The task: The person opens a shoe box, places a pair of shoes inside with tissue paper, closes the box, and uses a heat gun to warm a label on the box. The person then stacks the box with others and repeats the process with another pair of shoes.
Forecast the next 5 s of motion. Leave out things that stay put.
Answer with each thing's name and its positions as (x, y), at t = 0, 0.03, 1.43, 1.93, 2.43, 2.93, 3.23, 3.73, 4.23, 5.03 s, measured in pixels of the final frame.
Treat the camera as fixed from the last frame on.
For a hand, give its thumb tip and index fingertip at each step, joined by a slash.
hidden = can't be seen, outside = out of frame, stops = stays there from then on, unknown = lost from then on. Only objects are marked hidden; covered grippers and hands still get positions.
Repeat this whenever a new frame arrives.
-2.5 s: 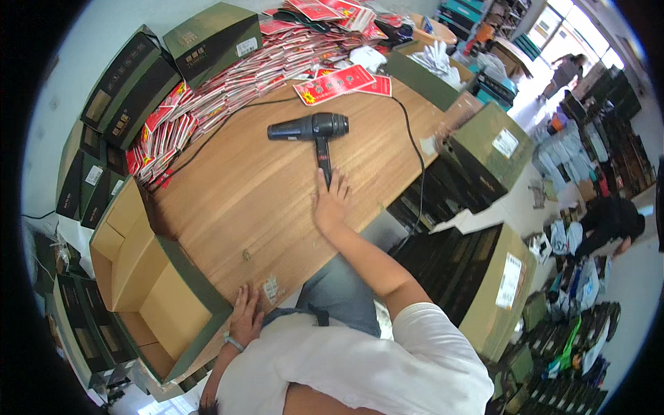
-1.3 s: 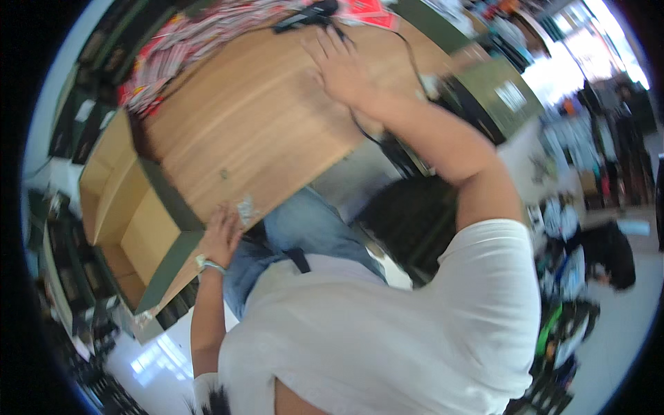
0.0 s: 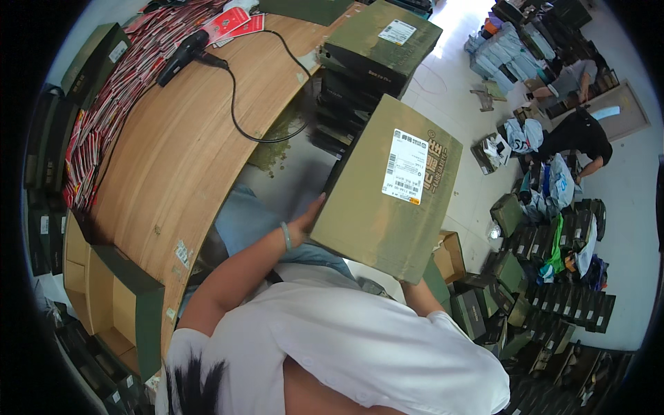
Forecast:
olive shoe box with shipping label: (389, 187) (383, 186) (151, 193) (137, 183) (125, 176) (150, 191) (145, 157) hidden outside outside
olive and black shoe box: hidden hidden (224, 246) (217, 216) (209, 202) (250, 235) (244, 213) (164, 17) (166, 5) (162, 7)
left hand: (326, 192)/(346, 204) (322, 192)/(343, 203) (200, 270)/(203, 254) (183, 249)/(198, 236) (176, 250)/(193, 235) (179, 254)/(208, 233) (174, 223)/(199, 206) (129, 72)/(137, 61) (217, 262)/(206, 250) (218, 257)/(200, 246)
right hand: (410, 226)/(393, 223) (405, 225)/(389, 222) (239, 209)/(247, 197) (217, 187)/(233, 188) (205, 190)/(224, 179) (246, 215)/(262, 198) (248, 190)/(259, 178) outside outside outside

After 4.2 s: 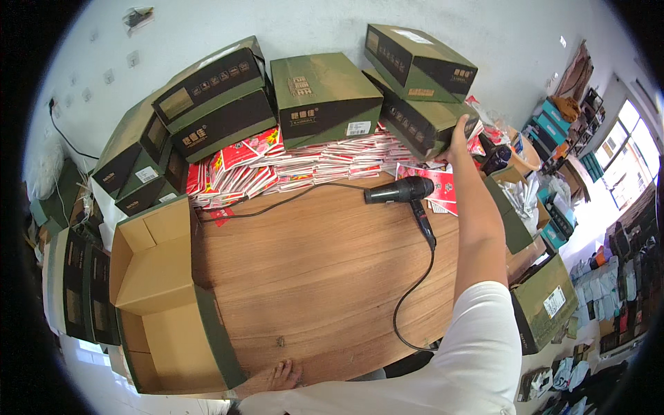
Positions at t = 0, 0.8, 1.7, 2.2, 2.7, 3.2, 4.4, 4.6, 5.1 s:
olive shoe box with shipping label: (419, 62) (423, 68) (430, 68) (447, 80) stops
olive and black shoe box: (423, 119) (421, 122) (405, 106) (417, 109) stops
taped green shoe box with shipping label: (448, 405) (448, 405) (448, 405) (448, 405) (448, 405) (434, 397) (363, 340) (312, 334) (310, 330)
left hand: (302, 382)/(299, 366) (309, 384)/(304, 368) (301, 383)/(301, 367) (304, 381)/(307, 365) (293, 375)/(288, 352) (371, 406)/(376, 394) (321, 405)/(302, 383) (305, 413)/(290, 395) (245, 293)/(224, 279)
right hand: (463, 116)/(444, 125) (450, 124)/(439, 129) (419, 102)/(433, 140) (423, 125)/(446, 122) (419, 382)/(419, 378) outside (433, 356)/(414, 347) (380, 314)/(370, 314) (433, 310)/(438, 299)

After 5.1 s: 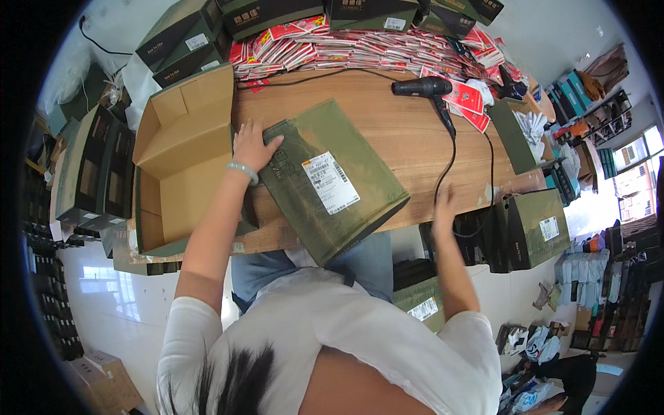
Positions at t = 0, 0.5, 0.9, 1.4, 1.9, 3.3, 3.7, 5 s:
taped green shoe box with shipping label: (330, 182) (345, 177) (345, 180) (342, 180) (343, 176) (343, 176) (343, 176) (340, 181)
large red flyer: hidden hidden hidden (339, 187) (337, 182) (435, 173) stops
white tissue paper sheet: hidden hidden hidden (327, 215) (327, 215) (333, 209) (337, 204) (383, 60)
left hand: (277, 137)/(260, 125) (279, 184)/(263, 190) (254, 195)/(278, 196) (241, 140)/(258, 124) (288, 223)/(282, 203) (292, 219)/(298, 211) (296, 225)/(293, 210) (316, 164)/(310, 157)
right hand: (443, 186)/(448, 183) (419, 191)/(407, 190) (429, 206)/(414, 210) (429, 136)/(431, 116) (367, 207)/(364, 179) (366, 216)/(369, 209) (393, 209)/(392, 204) unknown

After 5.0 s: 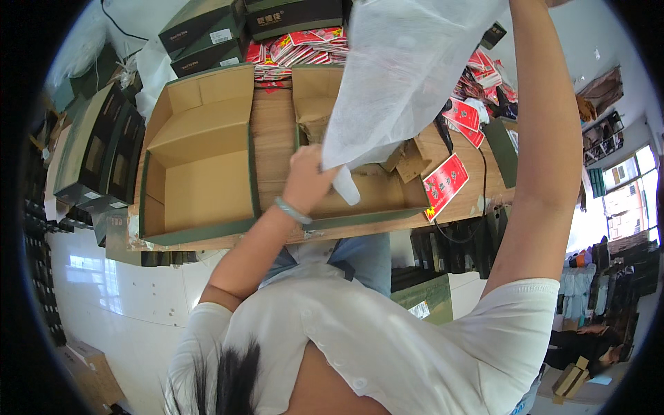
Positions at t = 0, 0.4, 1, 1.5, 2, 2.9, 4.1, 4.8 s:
open green shoe box with brown interior: (199, 187) (199, 187) (226, 191) (263, 193) stops
white tissue paper sheet: (405, 78) (238, 123) (212, 145) (265, 177) (259, 147) (279, 162) (278, 161) (268, 160)
left hand: (335, 164)/(328, 158) (153, 177)/(153, 182) (186, 228)/(186, 227) (221, 227)/(213, 230) (218, 218)/(211, 218) (243, 129)/(260, 137) (246, 105)/(250, 112) (221, 136)/(226, 122)

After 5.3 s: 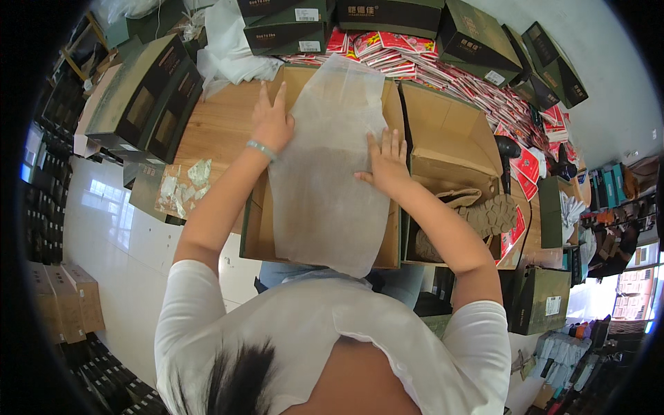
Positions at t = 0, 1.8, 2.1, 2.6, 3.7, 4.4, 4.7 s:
white tissue paper sheet: (330, 168) (321, 180) (320, 185) (324, 179) (315, 166) stops
tan boot with hang tag: (474, 222) (474, 222) (474, 222) (474, 222) (463, 226) (521, 218) (301, 189)
left hand: (288, 121)/(282, 93) (295, 227)/(305, 191) (293, 262)/(312, 212) (304, 203)/(292, 174) (310, 255)/(312, 231) (306, 254)/(307, 236) (253, 251)/(239, 239)
right hand: (357, 172)/(369, 141) (354, 237)/(345, 194) (358, 264)/(341, 215) (342, 207)/(349, 196) (471, 218)/(458, 216) (481, 231)/(507, 212) (335, 238)/(342, 173)

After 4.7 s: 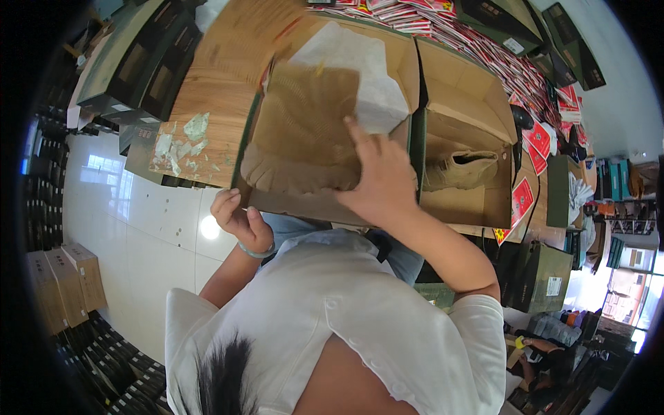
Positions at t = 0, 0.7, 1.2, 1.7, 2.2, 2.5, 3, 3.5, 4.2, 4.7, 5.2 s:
tan boot with hang tag: (309, 135) (294, 171) (298, 166) (304, 165) (304, 174) (306, 179) (308, 177) (308, 176) (302, 183) (301, 179) (303, 177)
left hand: (252, 206)/(237, 192) (215, 151)/(214, 150) (225, 113)/(230, 112) (244, 110)/(270, 99) (290, 125)/(299, 119) (299, 128)/(300, 131) (320, 125)/(301, 123) (311, 129)/(301, 128) (309, 137)/(304, 133) (304, 140)/(305, 130) (257, 178)/(271, 155)
right hand: (344, 191)/(356, 120) (318, 215)/(320, 160) (329, 213)/(328, 157) (350, 214)/(348, 152) (337, 218)/(341, 159) (334, 223)/(342, 169) (339, 222)/(340, 168) (337, 218)/(330, 161) (330, 221)/(318, 168) (326, 217)/(319, 169) (326, 213)/(321, 165)

